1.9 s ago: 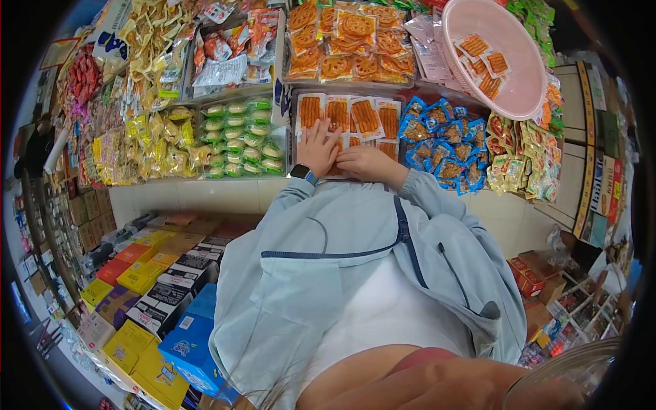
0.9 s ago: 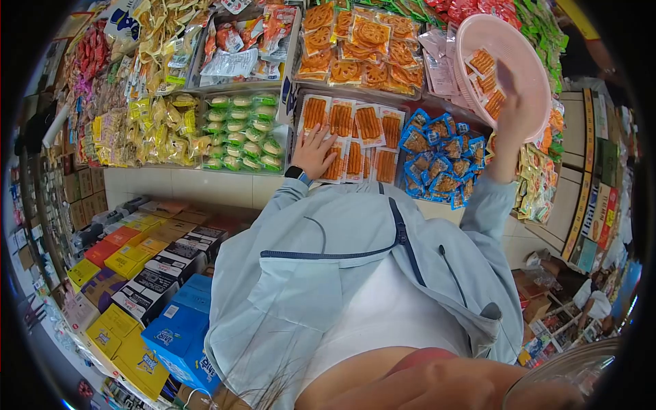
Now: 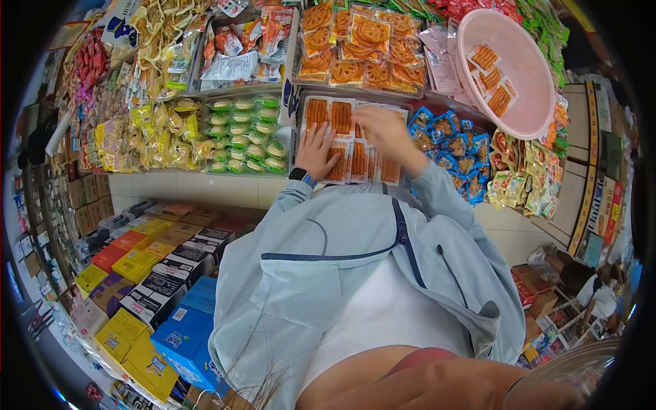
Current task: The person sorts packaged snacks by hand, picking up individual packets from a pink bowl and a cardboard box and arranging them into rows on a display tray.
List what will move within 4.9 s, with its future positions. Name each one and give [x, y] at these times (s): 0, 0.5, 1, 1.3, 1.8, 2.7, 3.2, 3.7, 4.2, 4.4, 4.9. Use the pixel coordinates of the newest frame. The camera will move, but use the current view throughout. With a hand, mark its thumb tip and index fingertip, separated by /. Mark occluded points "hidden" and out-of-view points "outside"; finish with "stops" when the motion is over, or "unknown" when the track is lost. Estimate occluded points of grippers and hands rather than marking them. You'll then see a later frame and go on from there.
orange snack stick packet: [492, 78] [491, 76] [491, 76] [507, 79] [360, 136] [360, 161] stops
orange snack stick packet: [499, 100] [499, 100] [499, 100] [499, 100] [499, 100] [504, 104] [505, 105] [366, 115] stops
right hand: [370, 126]/[356, 116] [472, 81]/[481, 62] [483, 76]/[484, 70] [522, 78]/[523, 82] [364, 150]/[368, 147] [482, 78]/[495, 66] [502, 88]/[507, 83] [362, 132]/[363, 109] [360, 131]/[360, 107] [360, 129]/[360, 107] [497, 91]/[504, 79]

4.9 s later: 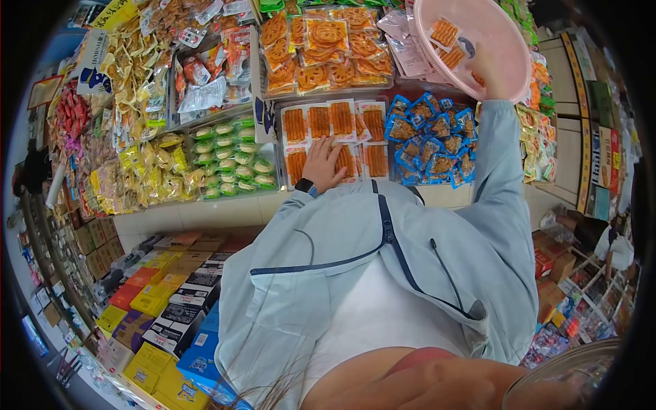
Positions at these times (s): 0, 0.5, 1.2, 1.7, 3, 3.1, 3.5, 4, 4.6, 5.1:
orange snack stick packet: [479, 77] [484, 58] [363, 119] stops
orange snack stick packet: [444, 32] [444, 32] [444, 32] [440, 32] [365, 163] stops
orange snack stick packet: [451, 57] [451, 57] [451, 57] [451, 57] [448, 50] [449, 51] [460, 35] [458, 44] [462, 62] [476, 40]
right hand: [470, 63]/[474, 48] [468, 62]/[481, 43] [361, 134]/[354, 111] [430, 38]/[439, 16] [445, 56]/[449, 32] [444, 60]/[446, 35] [449, 57]/[457, 40] [447, 55]/[456, 34] [453, 75]/[465, 50] [459, 53]/[477, 25]

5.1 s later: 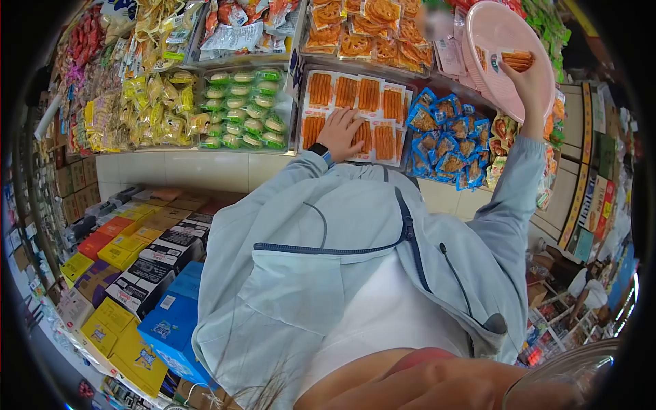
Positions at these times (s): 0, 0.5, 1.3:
orange snack stick packet: [517, 60] [379, 100] [347, 91]
left hand: [360, 142]/[362, 119] [361, 142]/[362, 117] [344, 120]/[337, 96]
right hand: [500, 66]/[521, 49] [377, 120]/[372, 92] [340, 111]/[336, 87]

